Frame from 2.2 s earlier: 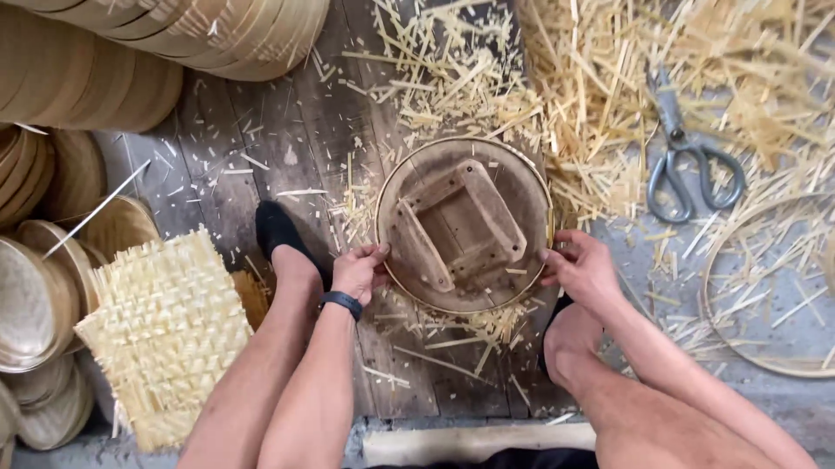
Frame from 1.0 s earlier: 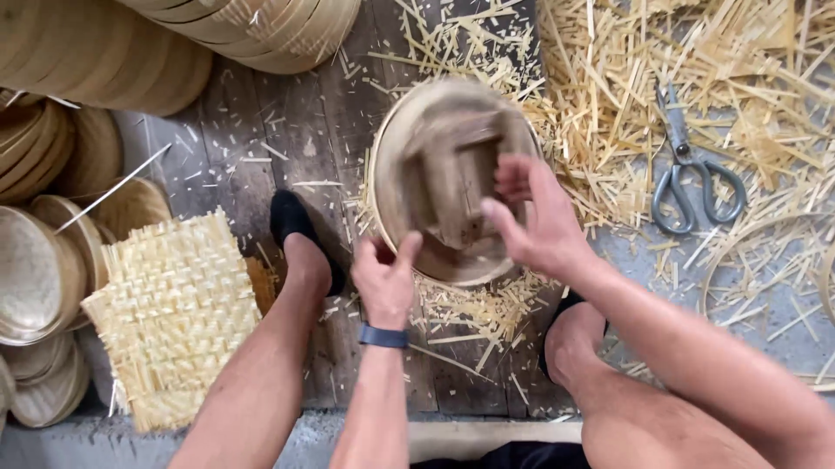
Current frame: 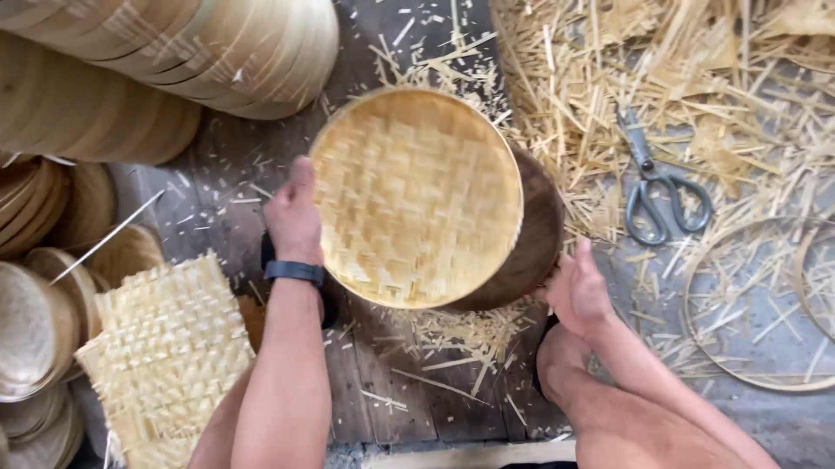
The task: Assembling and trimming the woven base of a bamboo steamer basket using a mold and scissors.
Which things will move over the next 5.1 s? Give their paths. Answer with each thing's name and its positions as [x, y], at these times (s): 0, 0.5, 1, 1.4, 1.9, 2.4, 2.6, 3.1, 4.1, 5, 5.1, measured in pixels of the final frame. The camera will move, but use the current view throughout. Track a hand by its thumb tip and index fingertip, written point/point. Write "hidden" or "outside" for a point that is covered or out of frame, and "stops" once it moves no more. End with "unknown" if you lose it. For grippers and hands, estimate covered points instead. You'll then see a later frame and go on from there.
round wooden mold: [524, 234] [489, 237] [455, 239] [455, 239] [455, 239] [455, 239] [455, 239] [455, 239] hidden hidden hidden
round woven bamboo tray: [415, 198] [469, 202] [490, 123] hidden hidden hidden hidden hidden hidden hidden hidden
woven bamboo mat: [167, 358] [167, 358] [167, 358] [167, 358] [167, 358] [167, 358] [163, 357] [285, 209] [493, 212] [491, 212] [480, 211]
left hand: [300, 158]/[310, 174] [545, 259]/[523, 220] [396, 222]/[397, 223] [307, 219]/[300, 196] [264, 230]/[221, 192] [256, 295]/[184, 277] [245, 328]/[217, 328] [292, 323]/[300, 288] [417, 234]/[404, 232] stops
right hand: [583, 238]/[536, 237] [574, 271]/[558, 278] [569, 265]/[563, 276] [565, 263]/[556, 271] [566, 263]/[557, 272] [569, 263]/[563, 275] [572, 262]/[566, 274] [610, 231]/[582, 234] [520, 238]/[547, 196] [512, 264]/[510, 220] [571, 243]/[582, 214]

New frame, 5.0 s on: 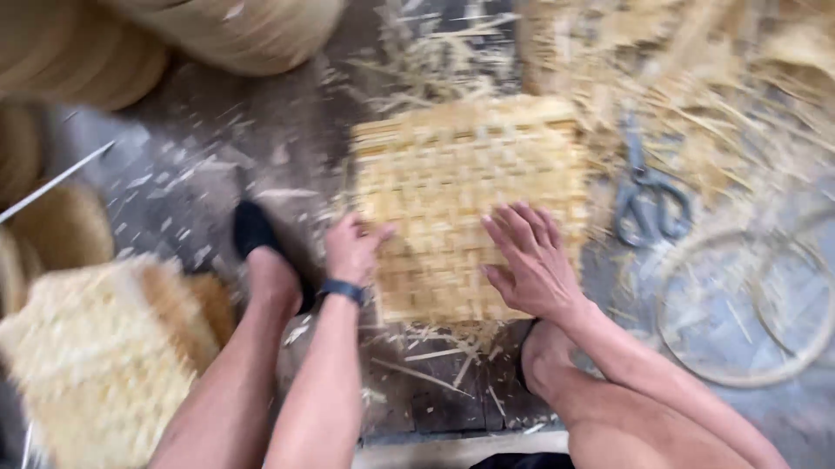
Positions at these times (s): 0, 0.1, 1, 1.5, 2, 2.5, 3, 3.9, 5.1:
woven bamboo mat: [470, 208] [457, 205] [473, 194] [473, 194] [473, 194] [473, 194] [473, 194] [473, 194] [499, 172]
thin bamboo hoop: [741, 307] [741, 307] [758, 127] [535, 164] [512, 215] [465, 194] [469, 192] [472, 195] [495, 181]
left hand: [390, 229]/[377, 221] [382, 228]/[371, 218] [471, 132]/[502, 129] [328, 176]/[359, 185] [354, 161]/[379, 185] [376, 211]/[365, 190] [384, 218]/[374, 196] [387, 220]/[379, 213] [478, 85]/[476, 80]
right hand: [494, 264]/[496, 219] [554, 245]/[566, 217] [713, 303]/[709, 291] [794, 80]/[708, 94] [688, 135]/[635, 162] [566, 183]/[570, 162] [565, 184]/[569, 172] [566, 190]/[573, 186] [450, 285]/[446, 238]

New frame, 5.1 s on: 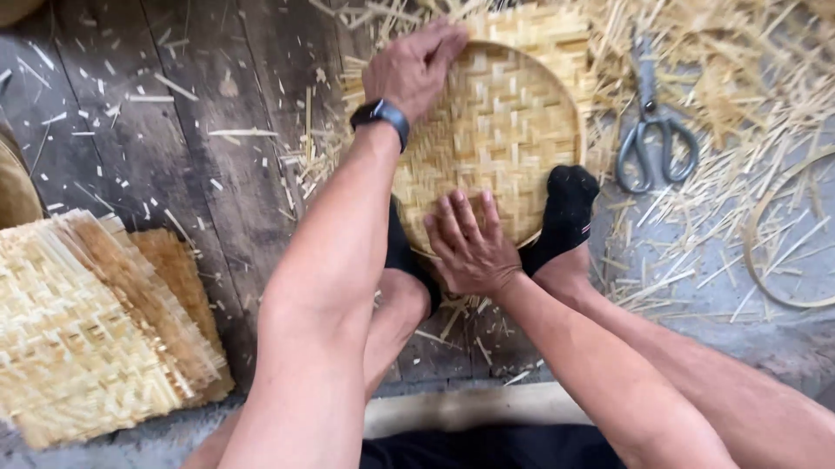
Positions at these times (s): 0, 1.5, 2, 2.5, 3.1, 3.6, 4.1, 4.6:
round wooden mold: hidden hidden hidden hidden [468, 157] [452, 196] [443, 184] [444, 183]
woven bamboo mat: [485, 143] [458, 163] [444, 174] [444, 174] [467, 187] [452, 196] [448, 185] [446, 183]
thin bamboo hoop: [483, 154] [459, 162] [444, 174] [444, 174] [467, 187] [452, 196] [443, 184] [444, 183]
large metal scissors: [652, 120] [652, 120] [652, 120] [652, 120] [652, 120] [652, 120] [614, 181] [561, 165]
left hand: [462, 42]/[457, 36] [389, 76]/[384, 103] [308, 141]/[315, 159] [284, 170]/[300, 187] [267, 152]/[318, 128] [389, 152]/[333, 144] [496, 202]/[460, 136] [495, 196]/[468, 136]
right hand: [434, 266]/[429, 217] [523, 75]/[518, 113] [661, 70]/[652, 72] [603, 130]/[580, 151] [648, 109]/[584, 116] [595, 176]/[605, 170] [583, 217]/[596, 206] [544, 187]/[570, 170]

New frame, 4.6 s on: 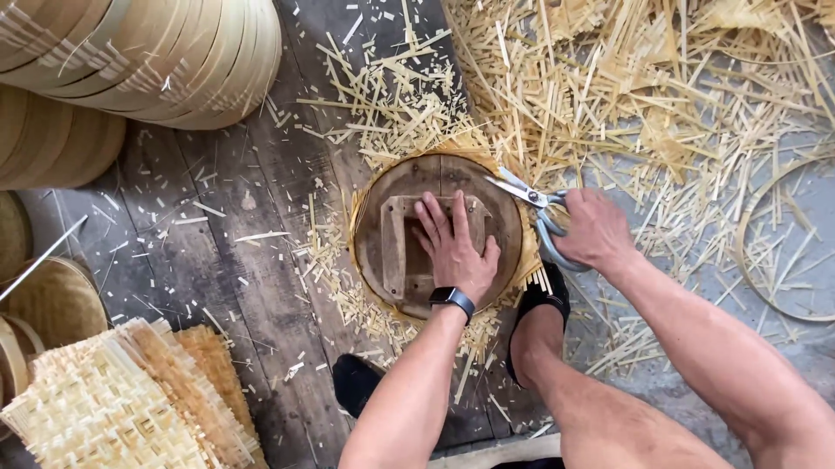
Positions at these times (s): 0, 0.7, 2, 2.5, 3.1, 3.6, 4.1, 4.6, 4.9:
round wooden mold: [438, 234] [437, 232] [427, 242] [433, 242] [436, 250] [426, 251] [430, 246] stops
woven bamboo mat: [441, 234] [438, 233] [427, 242] [433, 242] [436, 250] [426, 251] [430, 246] stops
thin bamboo hoop: [438, 234] [437, 232] [427, 242] [433, 242] [436, 250] [426, 251] [430, 246] stops
large metal scissors: [543, 208] [556, 192] [538, 189] [547, 188] [543, 190] [564, 188] [533, 194] [543, 188] [526, 192]
left hand: [492, 240]/[454, 190] [477, 269]/[478, 202] [472, 258]/[437, 219] [462, 281]/[448, 229] [441, 303]/[458, 252] [459, 279]/[445, 236] [475, 272]/[449, 205] [457, 290]/[465, 222] [440, 307]/[474, 245]
right hand: [545, 224]/[571, 204] [558, 199]/[582, 190] [554, 197]/[560, 182] [555, 197]/[564, 186] [550, 206]/[563, 186] [570, 208]/[589, 199] [547, 208]/[558, 195] [546, 201]/[564, 194] [528, 215]/[553, 186]

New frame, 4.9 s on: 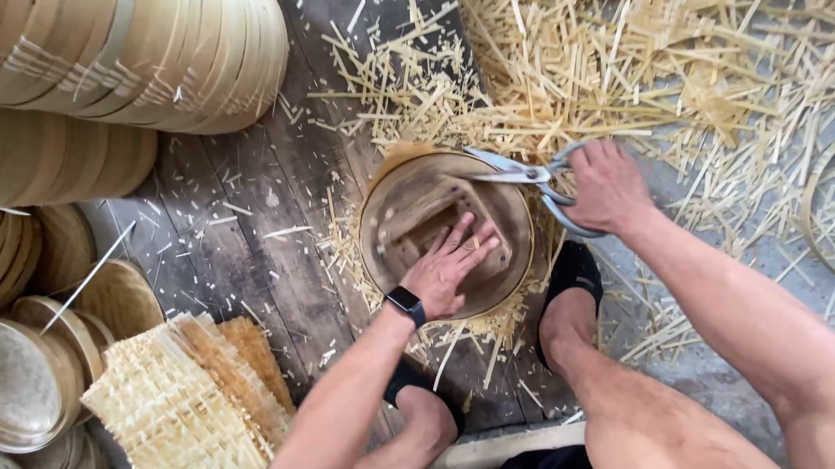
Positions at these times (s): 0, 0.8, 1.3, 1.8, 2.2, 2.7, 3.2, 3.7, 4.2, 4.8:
round wooden mold: [446, 234] [445, 239] [451, 240] [455, 244] [470, 233] [481, 225] [456, 240] [447, 248] [448, 236] [457, 235]
thin bamboo hoop: [446, 234] [447, 237] [453, 238] [455, 243] [458, 240] [458, 240] [449, 244] [451, 245] [454, 224] [460, 220]
large metal scissors: [541, 176] [537, 175] [562, 179] [547, 173] [625, 143] [636, 154] stops
left hand: [459, 296]/[490, 233] [493, 281]/[465, 225] [472, 300]/[475, 239] [452, 311]/[478, 259] [451, 177]/[444, 183] [485, 159]/[469, 162] [373, 203]/[366, 206] [367, 262]/[352, 265] [407, 291]/[413, 296] [415, 298]/[410, 290]
right hand: [549, 198]/[578, 165] [553, 184]/[572, 167] [572, 181]/[592, 168] [568, 183]/[588, 169] [617, 191]/[648, 172] [534, 219]/[538, 218] [529, 251]/[540, 238] [529, 269]/[541, 249] [533, 255]/[536, 247] [534, 249]/[554, 229]

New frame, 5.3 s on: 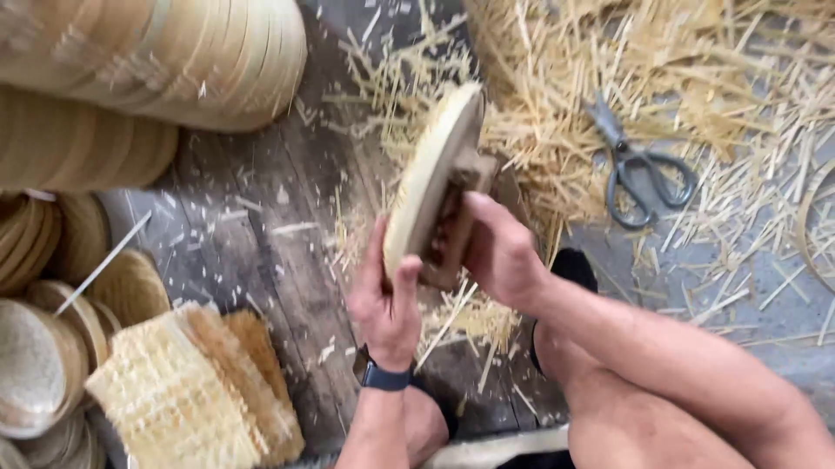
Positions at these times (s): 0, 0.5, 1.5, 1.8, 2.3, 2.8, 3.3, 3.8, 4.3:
round wooden mold: [459, 202] [510, 217] hidden hidden [369, 287] [369, 287] [369, 287] [369, 287] [408, 229]
woven bamboo mat: [424, 182] [330, 188] [454, 211] [450, 201] [448, 139] hidden hidden hidden hidden
thin bamboo hoop: [433, 182] [330, 188] [454, 211] [450, 201] [448, 139] hidden hidden hidden hidden
left hand: [409, 262]/[377, 227] [214, 207]/[247, 203] [546, 269]/[533, 237] [515, 290]/[512, 259] [380, 242]/[390, 224] outside outside outside [227, 315]/[139, 312]
right hand: [480, 198]/[453, 192] [579, 218]/[532, 213] [537, 143]/[552, 127] [532, 131]/[539, 133] [568, 227]/[572, 216] [556, 246]/[556, 235] [553, 253]/[552, 242] [553, 254]/[552, 243] [519, 239]/[521, 258]

